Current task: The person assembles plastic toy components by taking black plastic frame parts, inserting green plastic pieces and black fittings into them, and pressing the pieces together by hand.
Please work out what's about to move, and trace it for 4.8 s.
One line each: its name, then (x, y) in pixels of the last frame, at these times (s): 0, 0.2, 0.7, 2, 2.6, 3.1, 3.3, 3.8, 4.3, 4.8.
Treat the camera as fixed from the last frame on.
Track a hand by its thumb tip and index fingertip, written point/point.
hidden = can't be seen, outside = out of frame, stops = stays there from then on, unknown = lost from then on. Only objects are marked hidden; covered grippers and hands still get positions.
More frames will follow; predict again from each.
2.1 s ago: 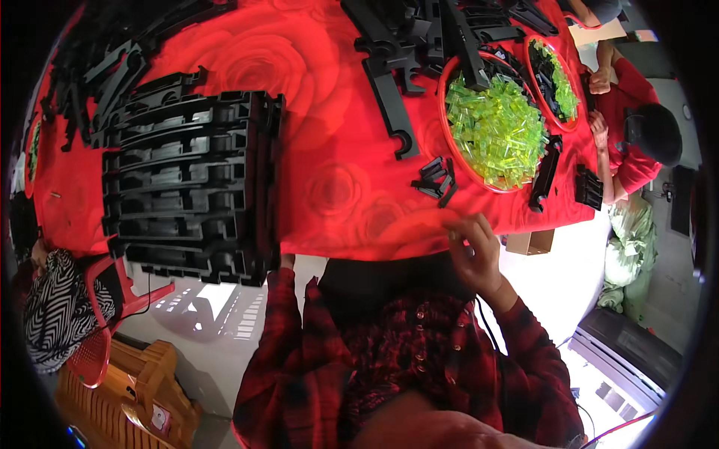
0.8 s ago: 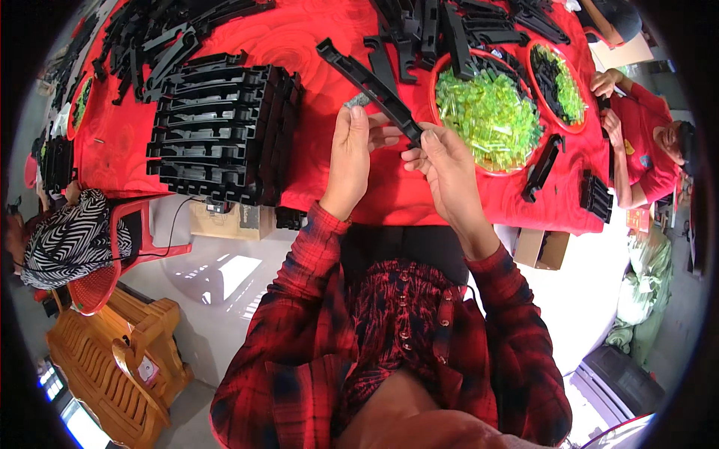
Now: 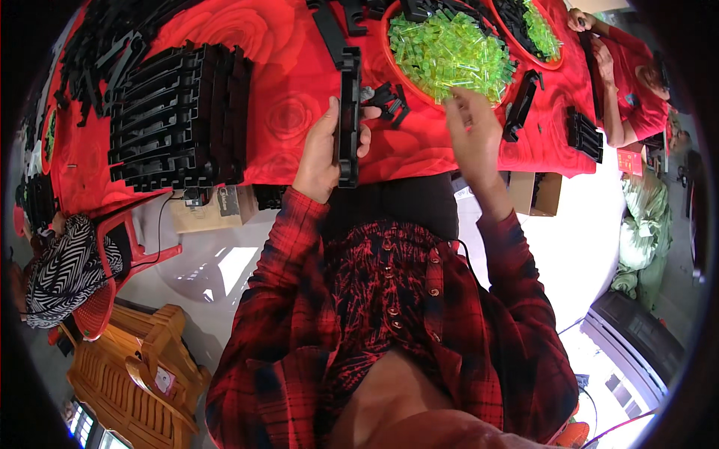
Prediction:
long black plastic frame: (349, 117) (353, 119) (356, 122) (360, 126) (362, 127) (357, 123) stops
left hand: (323, 96)/(365, 101) (330, 99)/(373, 109) (336, 102)/(376, 116) (349, 107)/(371, 102) (352, 108)/(369, 101) (344, 106)/(368, 100) (347, 103)/(374, 97) (354, 107)/(377, 97) (350, 103)/(375, 100) (343, 103)/(370, 99)
right hand: (445, 105)/(450, 97) (458, 84)/(461, 74) (440, 88)/(444, 80) (360, 108)/(363, 105) (365, 113)/(367, 112) (372, 121)/(367, 103) (371, 137)/(360, 115) (371, 141)/(363, 120) (372, 148)/(365, 132) (369, 155)/(358, 135)

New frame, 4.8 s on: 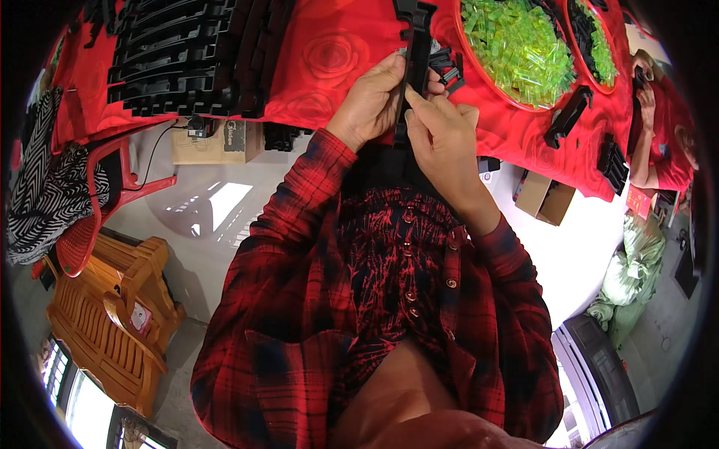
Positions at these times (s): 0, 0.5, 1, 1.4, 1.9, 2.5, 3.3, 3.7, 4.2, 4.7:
long black plastic frame: (415, 76) (417, 75) (412, 72) (412, 73) (419, 75) (423, 73) (380, 69) (380, 71) stops
left hand: (395, 55)/(425, 59) (397, 54)/(427, 57) (389, 53)/(419, 55) (389, 53)/(420, 53) (400, 58)/(424, 58) (407, 58)/(431, 59) (357, 52)/(386, 50) (357, 58)/(388, 57) (359, 57)/(393, 58) (364, 58)/(398, 63)
right hand: (413, 117)/(407, 93) (415, 114)/(408, 91) (446, 102)/(432, 81) (419, 88)/(450, 57) (414, 86)/(428, 78) (417, 81)/(430, 78) (464, 91)/(467, 80) (461, 89)/(462, 79) (460, 92)/(470, 82) (454, 87)/(471, 82)

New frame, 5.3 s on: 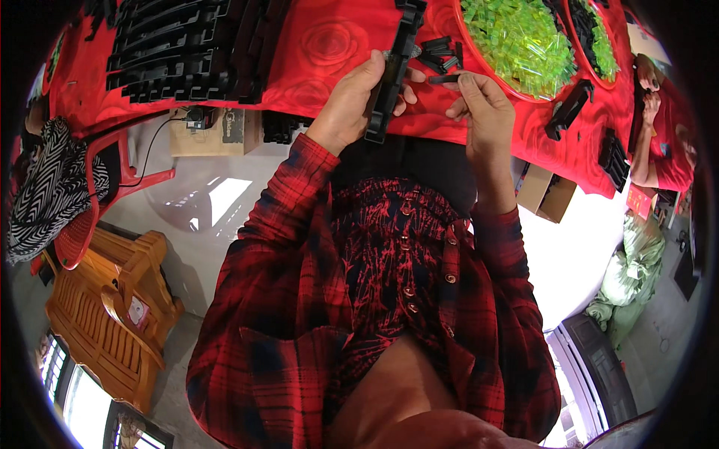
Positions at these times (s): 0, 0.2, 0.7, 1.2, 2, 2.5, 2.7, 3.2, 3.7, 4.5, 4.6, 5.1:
long black plastic frame: (394, 70) (400, 71) (399, 74) (406, 80) (398, 82) (425, 118) (427, 131) (432, 152) (436, 154) stops
small translucent green plastic piece: hidden hidden hidden hidden hidden (418, 118) (422, 130) (429, 150) hidden hidden hidden hidden
small black plastic fitting: (445, 79) (444, 77) (442, 81) (440, 87) (437, 96) (438, 119) (434, 131) (440, 150) hidden hidden hidden hidden
left hand: (371, 48)/(411, 58) (386, 57)/(413, 62) (417, 94)/(417, 67) (423, 99)/(422, 79) (411, 80)/(418, 80) (406, 99)/(437, 105) (412, 115)/(438, 121) (419, 130)/(444, 138) (425, 132)/(442, 145) (445, 157)/(455, 162) (447, 158)/(454, 160) (446, 158)/(450, 159)
right hand: (466, 78)/(456, 75) (464, 79)/(456, 72) (450, 87)/(452, 76) (432, 108)/(444, 62) (451, 104)/(448, 94) (461, 121)/(458, 109) (452, 131)/(448, 122) (453, 145)/(453, 144) (444, 148)/(449, 145) (452, 148)/(455, 146) stops

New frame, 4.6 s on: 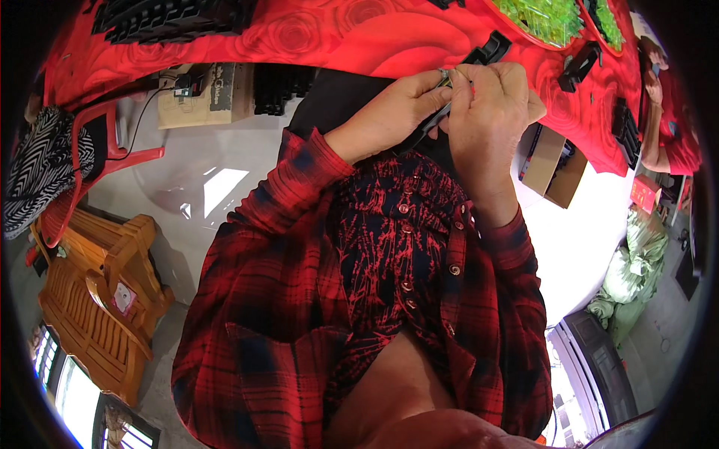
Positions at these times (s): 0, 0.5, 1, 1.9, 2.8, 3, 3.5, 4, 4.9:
long black plastic frame: (445, 95) (444, 93) (446, 85) (448, 81) (451, 85) (450, 86) (452, 87) (459, 89) (423, 92)
left hand: (454, 92)/(463, 101) (454, 93)/(457, 100) (446, 89)/(451, 94) (444, 87)/(451, 89) (446, 90)/(448, 94) (445, 91)/(449, 93) (445, 93)/(453, 97) (432, 101)/(466, 82) (398, 82)/(412, 54)
right hand: (460, 77)/(462, 74) (463, 82)/(463, 76) (466, 83)/(465, 74) (470, 74)/(490, 50) (451, 94)/(484, 68) (455, 92)/(486, 68) (452, 95)/(484, 72) (490, 74)/(498, 57) (467, 123)/(477, 99)

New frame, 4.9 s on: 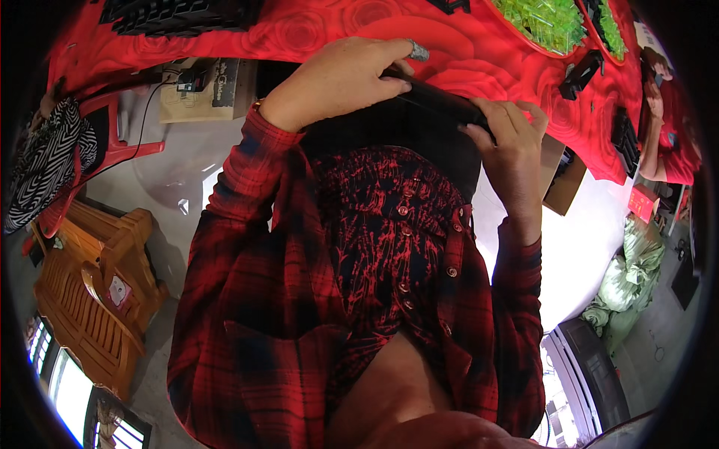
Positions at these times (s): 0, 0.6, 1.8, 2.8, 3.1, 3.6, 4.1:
long black plastic frame: (425, 95) (423, 73) (406, 43) (449, 84) (452, 86) stops
left hand: (401, 85)/(416, 57) (385, 40)/outside (405, 49)/(409, 51) (443, 87)/(433, 88) (448, 92)/(444, 90) (440, 93)/(437, 89) (448, 95)/(443, 93)
right hand: (468, 127)/(478, 104) (464, 121)/(478, 100) (409, 144)/(419, 105) (511, 56)/(495, 34) (520, 61)/(503, 36) (517, 65)/(505, 43) (515, 63)/(505, 45)

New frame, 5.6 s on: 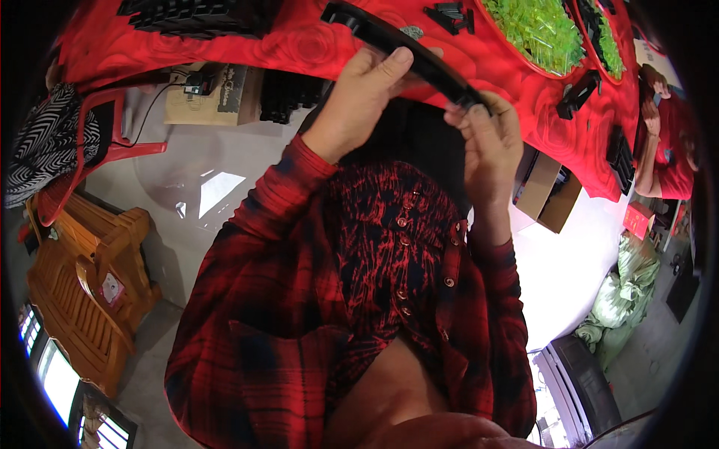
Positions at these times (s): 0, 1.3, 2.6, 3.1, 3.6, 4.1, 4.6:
long black plastic frame: (411, 53) (450, 80) (460, 121) (462, 131) (444, 109) (433, 116) (434, 115)
left hand: (398, 48)/(420, 41) (439, 92)/(454, 85) (458, 120)/(456, 127) (460, 133)/(468, 133) (422, 91)/(453, 92) (412, 91)/(447, 99) (417, 94)/(445, 90)
right hand: (477, 108)/(478, 93) (415, 148)/(416, 128) (543, 88)/(511, 74) (538, 77)/(509, 65) (451, 101)/(477, 77) (426, 126)/(440, 111) (430, 123)/(441, 102)

